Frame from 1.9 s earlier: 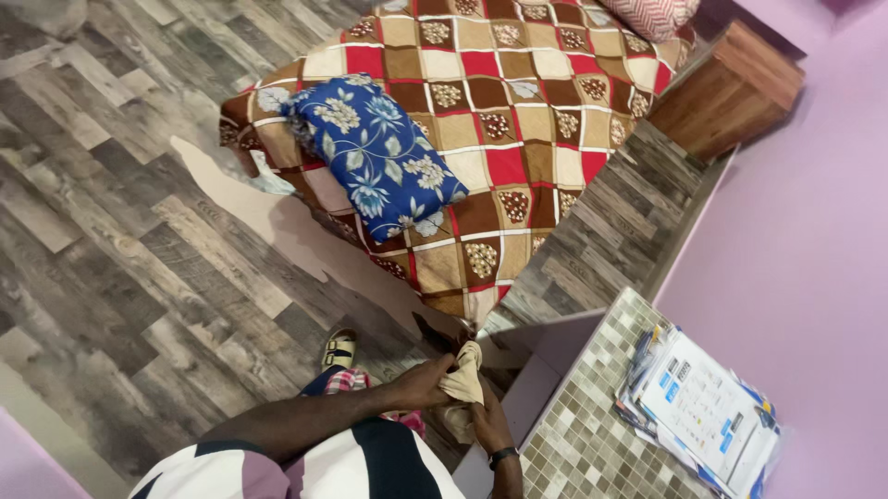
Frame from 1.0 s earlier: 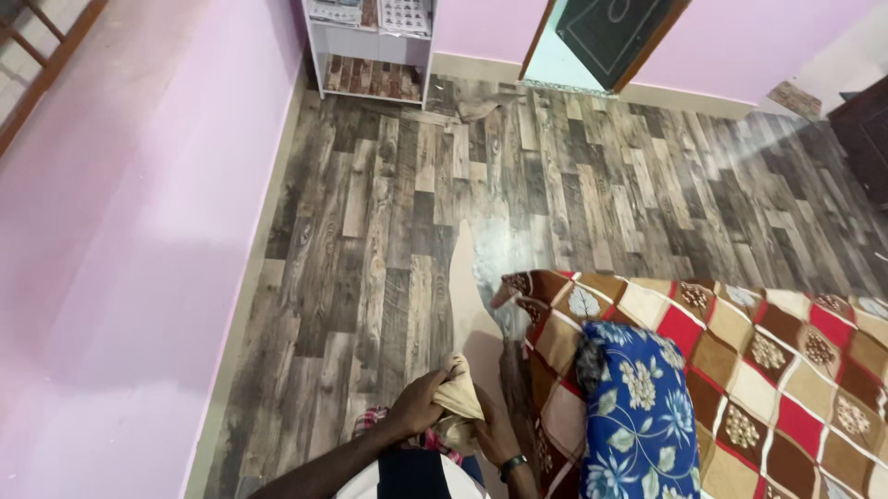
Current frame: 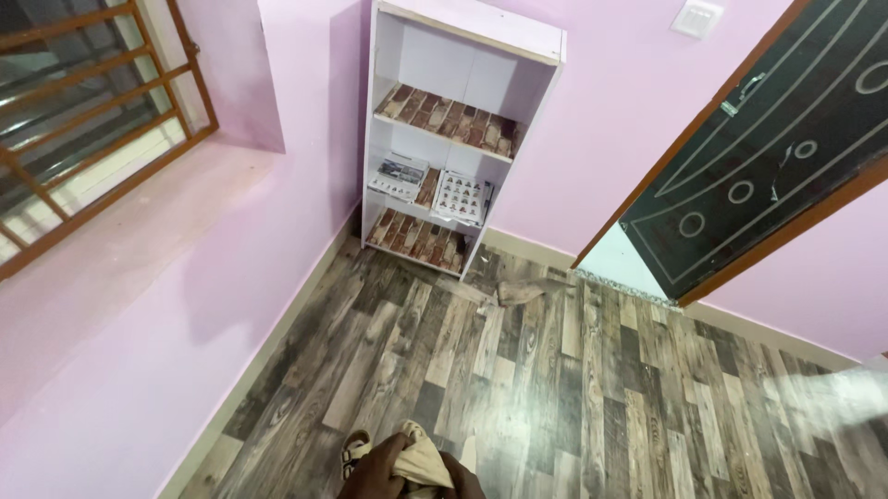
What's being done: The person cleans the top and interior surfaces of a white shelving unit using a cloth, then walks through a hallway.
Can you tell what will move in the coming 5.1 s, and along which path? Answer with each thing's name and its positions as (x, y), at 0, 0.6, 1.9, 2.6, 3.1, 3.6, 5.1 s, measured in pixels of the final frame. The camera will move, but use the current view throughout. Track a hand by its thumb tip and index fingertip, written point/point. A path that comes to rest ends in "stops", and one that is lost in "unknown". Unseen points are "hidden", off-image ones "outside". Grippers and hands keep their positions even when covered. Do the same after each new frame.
beige cloth: (420, 460) (444, 269) (522, 25) (541, 22) (544, 21) (543, 24) outside
left hand: (397, 470)/(407, 440) (425, 270)/(434, 253) (533, 24)/(542, 23) (549, 30)/(555, 22) (555, 29)/(558, 19) (546, 29)/(551, 20) (460, 9)/outside
right hand: (441, 476)/(427, 449) (461, 284)/(455, 263) (538, 38)/(547, 33) (556, 26)/(559, 24) (561, 27)/(561, 21) (555, 33)/(557, 29) (469, 7)/(471, 1)

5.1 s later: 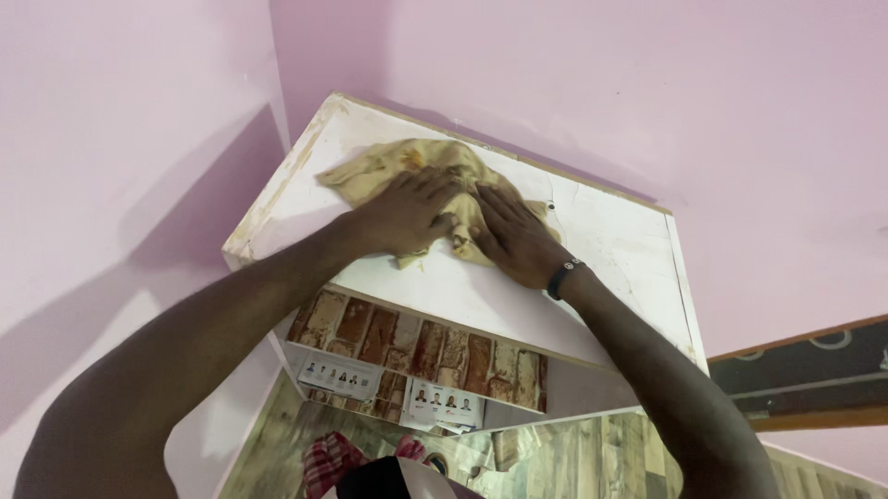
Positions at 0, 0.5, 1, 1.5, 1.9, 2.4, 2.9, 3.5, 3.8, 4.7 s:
beige cloth: (437, 187) (549, 248) (401, 243) (329, 167) (324, 164) (291, 225) (402, 274) (555, 320) (600, 345) (545, 417)
left hand: (454, 223)/(458, 182) (551, 285)/(559, 243) (411, 290)/(416, 237) (322, 189)/(322, 144) (304, 173)/(307, 132) (272, 282)/(273, 225) (414, 330)/(431, 277) (584, 372)/(623, 337) (628, 404)/(681, 377) (543, 418)/(559, 404)
right hand: (475, 231)/(478, 191) (568, 307)/(574, 262) (429, 310)/(439, 255) (344, 193)/(343, 148) (332, 183)/(339, 140) (296, 295)/(303, 236) (438, 342)/(451, 287) (600, 380)/(633, 348) (636, 401)/(668, 385) (579, 441)/(612, 412)

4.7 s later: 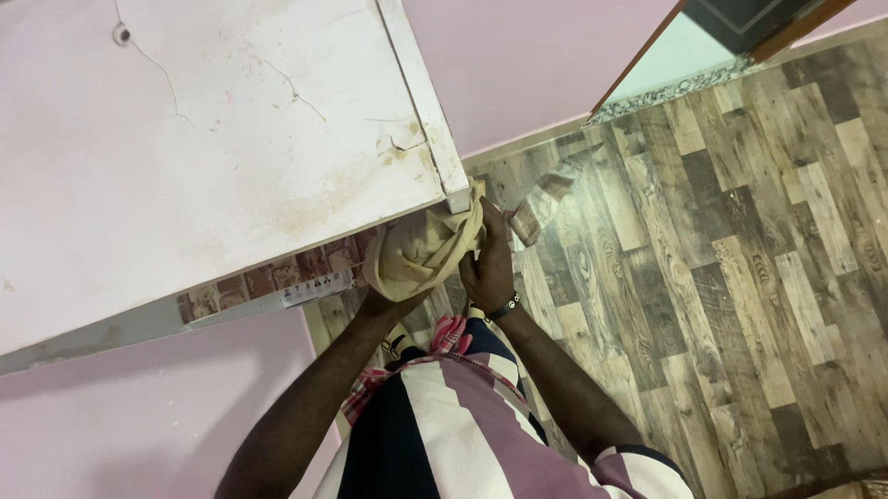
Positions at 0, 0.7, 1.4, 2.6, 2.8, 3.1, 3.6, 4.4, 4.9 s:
beige cloth: (423, 249) (400, 239) (204, 303) (318, 269) (235, 306) (98, 386) (102, 353) outside outside
left hand: (433, 245)/(440, 223) (384, 272)/(391, 255) (204, 339)/(196, 321) (314, 307)/(303, 283) (238, 344)/(216, 322) (108, 421)/(61, 407) (106, 376)/(52, 362) outside (50, 384)/outside
right hand: (473, 249)/(483, 204) (411, 270)/(423, 243) (239, 334)/(233, 307) (343, 303)/(350, 267) (279, 335)/(269, 295) (160, 385)/(111, 368) (145, 353)/(108, 347) outside (115, 357)/(22, 337)

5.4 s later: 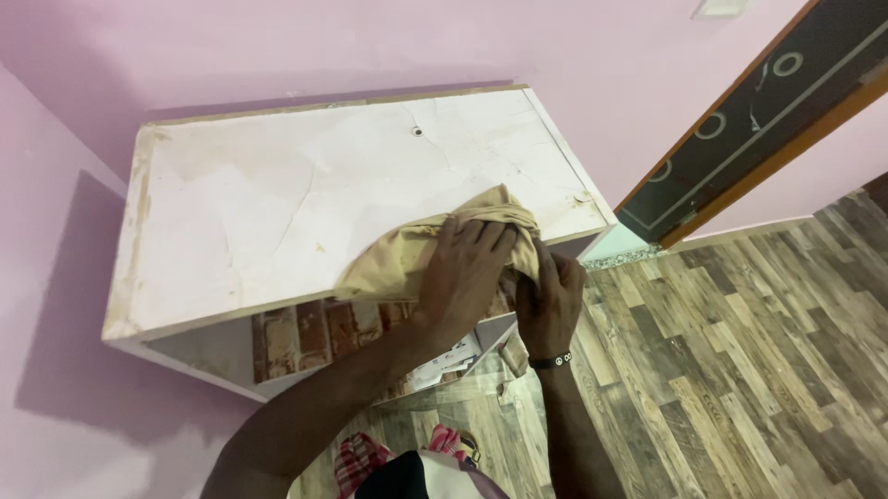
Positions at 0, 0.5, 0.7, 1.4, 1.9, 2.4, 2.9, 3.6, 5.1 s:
beige cloth: (444, 243) (519, 217) (455, 229) (302, 248) (468, 191) (513, 121) (409, 137) (227, 223) (446, 234)
left hand: (495, 261)/(507, 225) (559, 243)/(570, 208) (500, 261)/(502, 227) (314, 242)/(318, 228) (485, 172)/(498, 147) (521, 104)/(530, 83) (408, 103)/(414, 92) (216, 195)/(226, 173) (469, 222)/(490, 200)
right hand: (533, 275)/(539, 235) (579, 253)/(600, 216) (519, 269)/(534, 228) (366, 254)/(348, 224) (524, 185)/(516, 165) (557, 105)/(547, 98) (448, 110)/(439, 109) (267, 190)/(264, 175) (488, 246)/(501, 215)

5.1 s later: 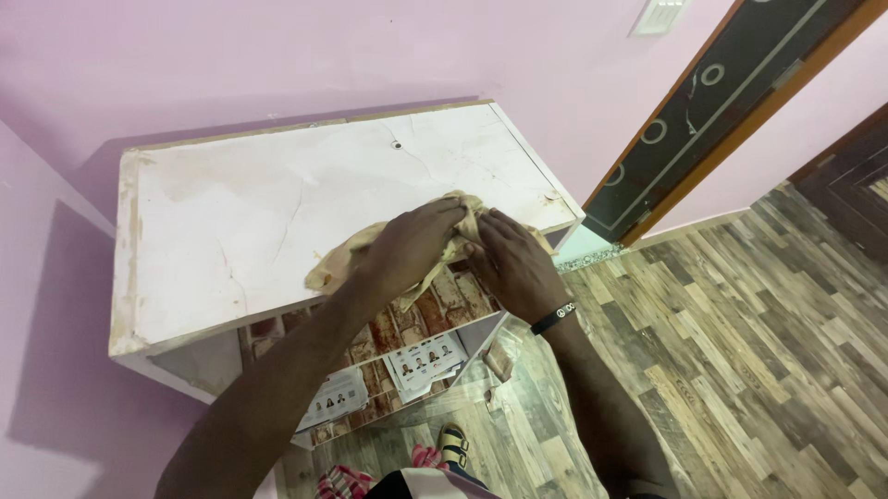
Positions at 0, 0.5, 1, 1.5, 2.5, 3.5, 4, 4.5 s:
beige cloth: (430, 243) (285, 300) (359, 273) (515, 223) (513, 153) (471, 141) (295, 166) (175, 218)
left hand: (450, 230)/(466, 209) (284, 312)/(290, 277) (366, 293)/(361, 258) (524, 236)/(524, 210) (513, 134)/(512, 115) (473, 134)/(467, 125) (284, 156)/(280, 137) (144, 204)/(150, 189)
right hand: (469, 249)/(478, 222) (305, 329)/(312, 277) (394, 294)/(387, 259) (544, 250)/(545, 218) (530, 135)/(523, 128) (491, 135)/(485, 138) (310, 158)/(308, 158) (194, 192)/(186, 197)

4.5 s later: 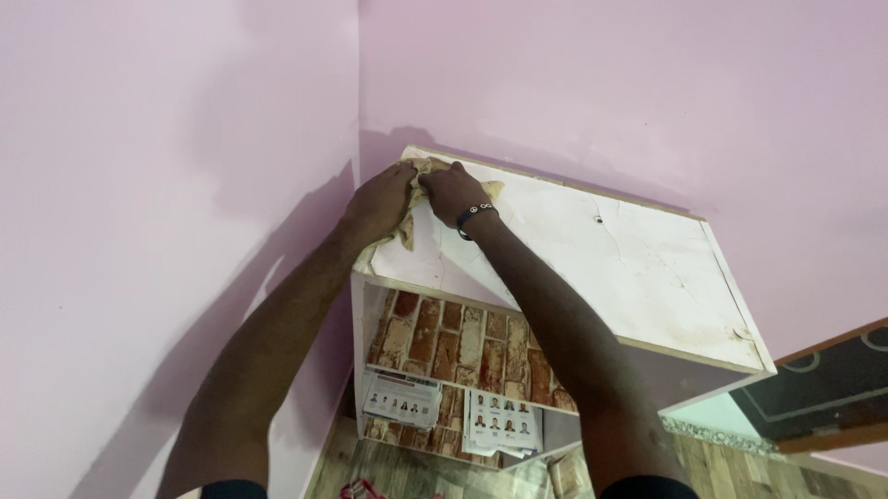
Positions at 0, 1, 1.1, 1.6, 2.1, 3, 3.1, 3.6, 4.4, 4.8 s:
beige cloth: (413, 201) (632, 264) (628, 273) (507, 286) (440, 264) (703, 344) (702, 351) (686, 398) (647, 411) (612, 418)
left hand: (407, 184)/(413, 175) (654, 292)/(652, 251) (657, 303)/(656, 263) (529, 322)/(539, 277) (431, 302)/(441, 262) (704, 365)/(731, 341) (730, 370)/(755, 351) (683, 426)/(704, 413) (641, 432)/(663, 423) (601, 431)/(621, 418)
right hand: (433, 189)/(424, 190) (673, 292)/(667, 271) (667, 303)/(666, 280) (540, 328)/(546, 297) (450, 312)/(451, 278) (706, 394)/(718, 372) (714, 407)/(727, 387) (675, 430)/(692, 410) (643, 442)/(659, 417) (604, 444)/(615, 430)

